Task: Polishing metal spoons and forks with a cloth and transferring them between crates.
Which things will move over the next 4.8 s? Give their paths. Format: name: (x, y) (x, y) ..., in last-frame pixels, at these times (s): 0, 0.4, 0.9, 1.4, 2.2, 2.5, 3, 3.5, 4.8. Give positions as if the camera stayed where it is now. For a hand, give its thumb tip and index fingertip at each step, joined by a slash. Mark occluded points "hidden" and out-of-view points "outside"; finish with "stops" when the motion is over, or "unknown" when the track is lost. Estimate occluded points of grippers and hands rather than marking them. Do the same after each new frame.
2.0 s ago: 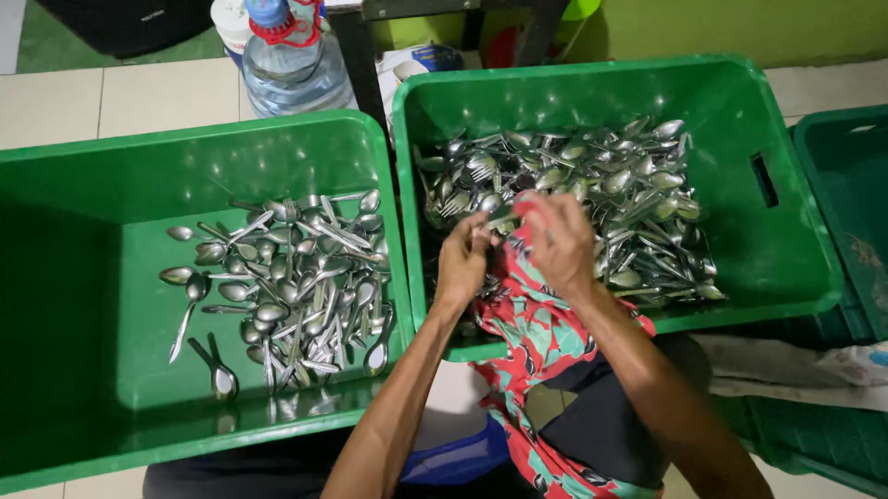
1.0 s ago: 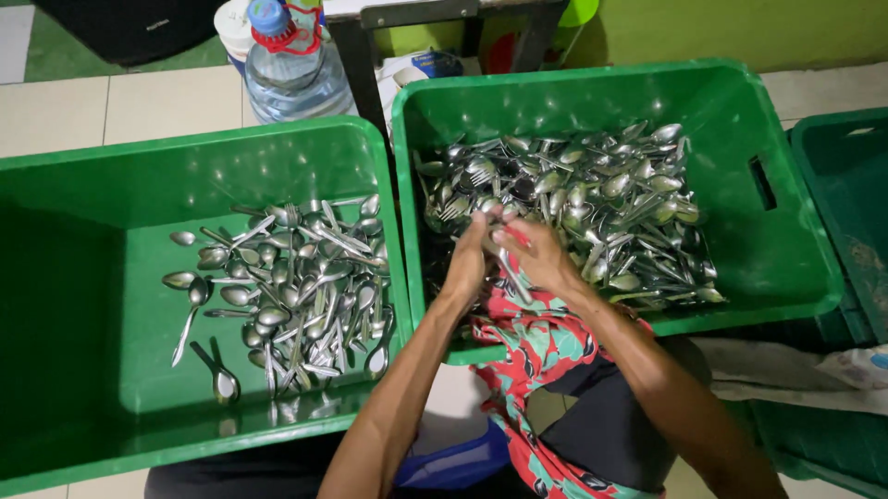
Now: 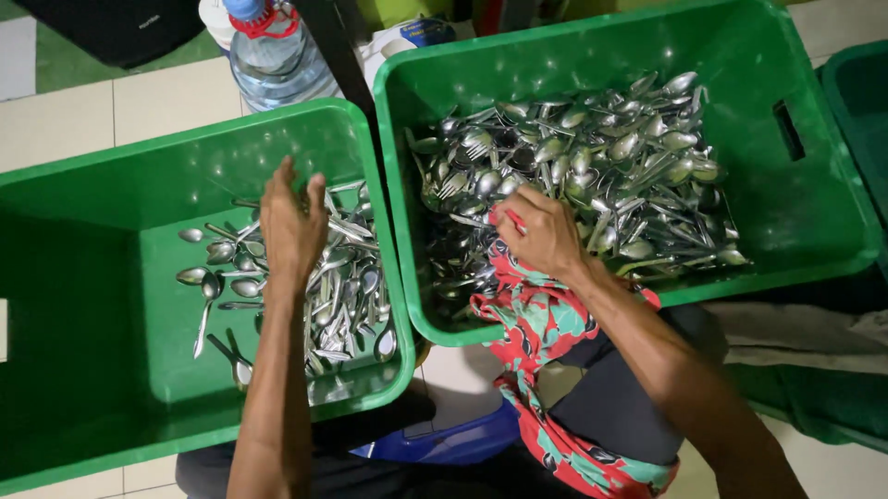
red and green floral cloth: (538, 330) (545, 318) (557, 312) (556, 319) (534, 319) (535, 301) (540, 297) (539, 299) (531, 319)
bunch of metal spoons: hidden hidden hidden hidden (493, 210) (492, 193) (498, 173) (513, 177) (482, 180)
left hand: (321, 180)/(293, 164) (449, 162)/(445, 166) (443, 143)/(446, 160) (443, 132)/(441, 123) (461, 234)/(465, 233) (445, 234)/(447, 232) (456, 224)/(459, 222) (469, 226)/(472, 224) (472, 174)/(469, 172)
right hand: (501, 216)/(501, 219) (499, 229)/(500, 228) (498, 222)/(505, 226) (506, 221)/(508, 225) (525, 170)/(529, 174) (580, 167)/(574, 158) (565, 204)/(555, 198) (560, 187)/(547, 184) (492, 224)/(495, 219)

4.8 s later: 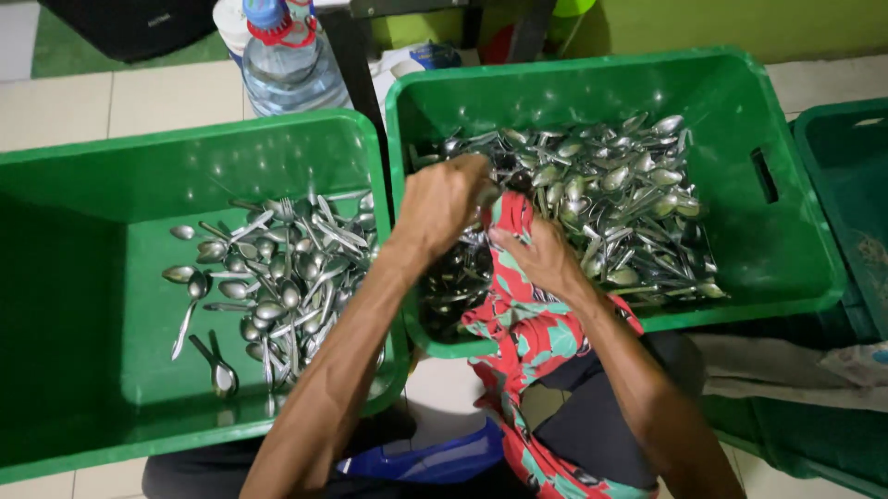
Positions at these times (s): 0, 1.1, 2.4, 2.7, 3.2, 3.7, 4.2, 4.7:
red and green floral cloth: (531, 333) (536, 331) (538, 334) (534, 346) (538, 341) (534, 337) (536, 348) (540, 349)
bunch of metal spoons: (491, 197) (511, 170) (518, 237) (484, 243) (496, 248) (502, 225) (482, 269) (493, 240)
left hand: (484, 191)/(481, 188) (525, 190)/(534, 189) (476, 246)/(496, 258) (475, 247)/(487, 255) (482, 258)/(488, 263) (485, 257)/(494, 241) (487, 205)/(514, 207) (475, 203)/(495, 193)
right hand: (498, 239)/(501, 235) (523, 210)/(522, 233) (542, 210)/(554, 190) (497, 251)/(483, 232) (508, 239)/(501, 222) (512, 215)/(512, 210) (487, 249)/(492, 246) (486, 246)/(478, 230)

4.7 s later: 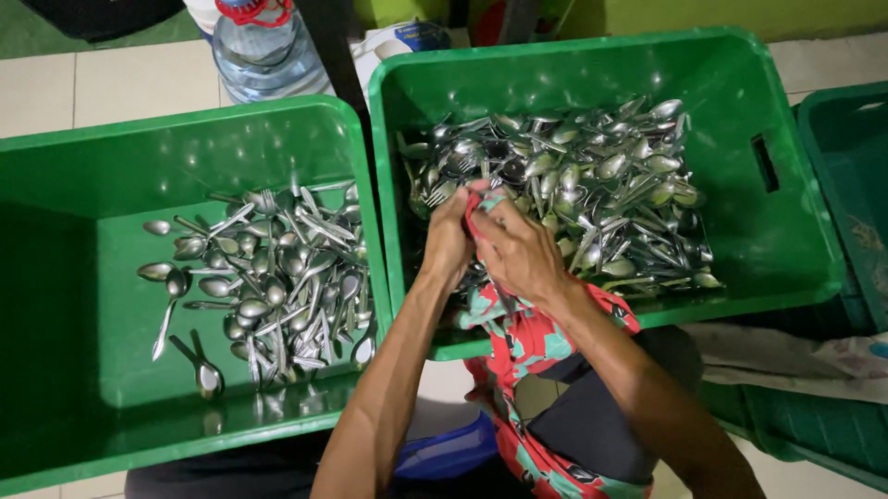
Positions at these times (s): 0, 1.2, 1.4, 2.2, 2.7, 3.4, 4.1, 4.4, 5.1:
red and green floral cloth: (534, 340) (534, 313) (541, 315) (539, 311) (545, 308) (547, 302) (547, 315) (531, 320) (540, 301)
bunch of metal spoons: hidden hidden hidden hidden hidden hidden (508, 167) (496, 218) (524, 218)
left hand: (468, 191)/(489, 180) (361, 192)/(359, 173) (415, 189)/(415, 174) (422, 190)/(422, 187) (436, 165)/(432, 163) (412, 147)/(417, 140) (477, 199)/(475, 208) (467, 230)/(465, 239) (481, 244)/(475, 252)
right hand: (478, 236)/(470, 219) (582, 185)/(570, 194) (580, 186)/(571, 196) (570, 188)/(561, 200) (564, 193)/(554, 204) (553, 198)/(544, 209) (515, 201)/(506, 177) (544, 194)/(528, 176) (585, 193)/(576, 181)

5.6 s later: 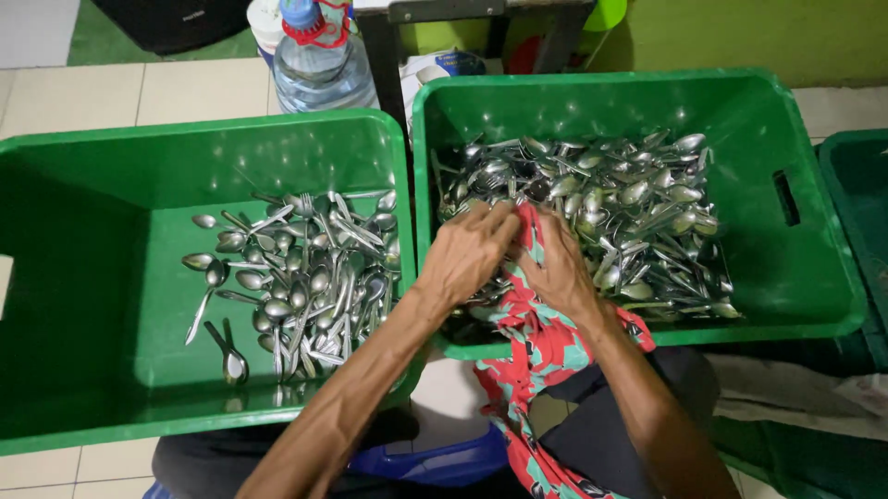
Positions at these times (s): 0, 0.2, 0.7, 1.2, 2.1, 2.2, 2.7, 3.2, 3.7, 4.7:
bunch of metal spoons: (516, 229) (506, 218) (504, 178) (503, 179) (518, 244) (519, 248) (512, 247) (515, 250) (532, 233) (467, 235)
left hand: (508, 236)/(510, 233) (489, 211)/(490, 213) (493, 179)/(494, 153) (515, 200)/(547, 202) (503, 258)/(510, 270) (499, 252)/(508, 264) (493, 260)/(503, 274) (506, 279)/(507, 281) (517, 253)/(511, 249) (443, 178)/(459, 176)
right hand: (519, 248)/(520, 212) (514, 253)/(524, 241) (521, 240)/(527, 237) (532, 237)/(527, 222) (533, 222)/(541, 217) (545, 215)/(547, 211) (531, 236)/(522, 225) (535, 239)/(526, 221) (522, 231)/(527, 246) (502, 264)/(486, 254)

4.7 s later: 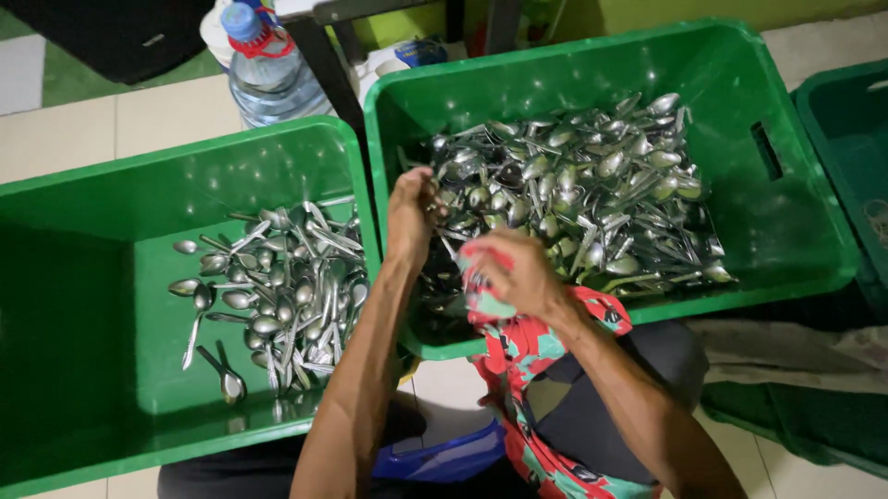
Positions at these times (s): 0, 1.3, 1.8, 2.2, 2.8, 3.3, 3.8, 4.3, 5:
red and green floral cloth: (527, 344) (514, 330) (503, 328) (525, 341) (559, 310) (578, 318) (577, 304) (570, 307) (534, 329)
bunch of metal spoons: (444, 233) (486, 190) (481, 175) (513, 236) (380, 232) hidden hidden hidden hidden
bunch of metal spoons: hidden hidden hidden hidden hidden hidden hidden (490, 182) (473, 218)
left hand: (415, 177)/(431, 173) (492, 172)/(481, 156) (487, 185)/(520, 188) (504, 252)/(513, 265) (361, 290)/(365, 262) (348, 240)/(337, 232) (501, 250)/(499, 253) (489, 206)/(491, 191) (454, 224)/(456, 229)
right hand: (481, 258)/(463, 250) (505, 235)/(487, 243) (499, 248)/(488, 265) (511, 222)/(531, 213) (610, 172)/(621, 180) (639, 175)/(640, 185) (637, 179)/(635, 190) (637, 188)/(625, 203) (490, 210)/(492, 198)

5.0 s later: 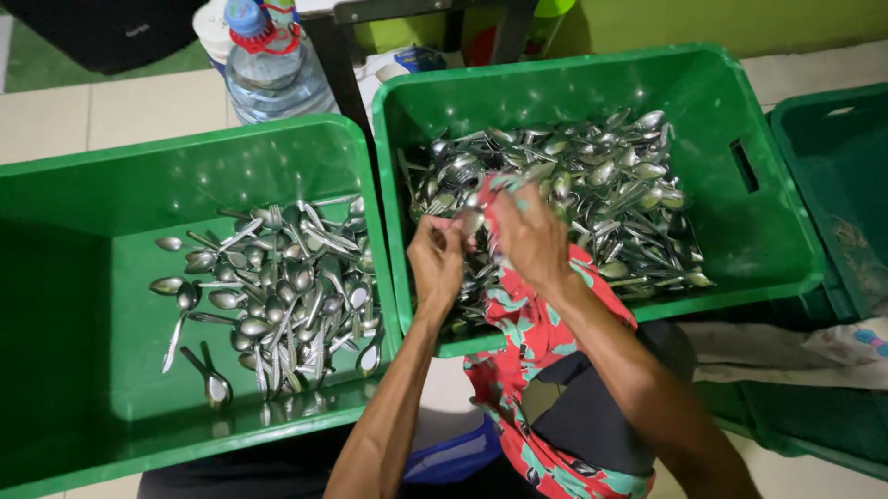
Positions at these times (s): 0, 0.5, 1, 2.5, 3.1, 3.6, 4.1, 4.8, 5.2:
red and green floral cloth: (534, 326) (549, 302) (541, 316) (542, 330) (540, 323) (539, 326) (533, 302) (536, 319) (536, 310)
bunch of metal spoons: (475, 218) (483, 214) (485, 194) (494, 232) (499, 225) (486, 240) (475, 220) (533, 207) (533, 206)
left hand: (455, 224)/(457, 228) (471, 172)/(468, 172) (479, 151)/(476, 151) (485, 244)/(493, 264) (464, 256)/(476, 265) (471, 266)/(477, 275) (457, 255)/(474, 258) (508, 246)/(474, 215) (513, 252)/(504, 274)
right hand: (491, 210)/(493, 198) (585, 179)/(565, 168) (511, 222)/(506, 232) (510, 215)/(511, 213) (554, 191)/(547, 181) (510, 211)/(504, 201) (546, 203)/(537, 189) (549, 194)/(532, 192) (538, 192)/(534, 201)

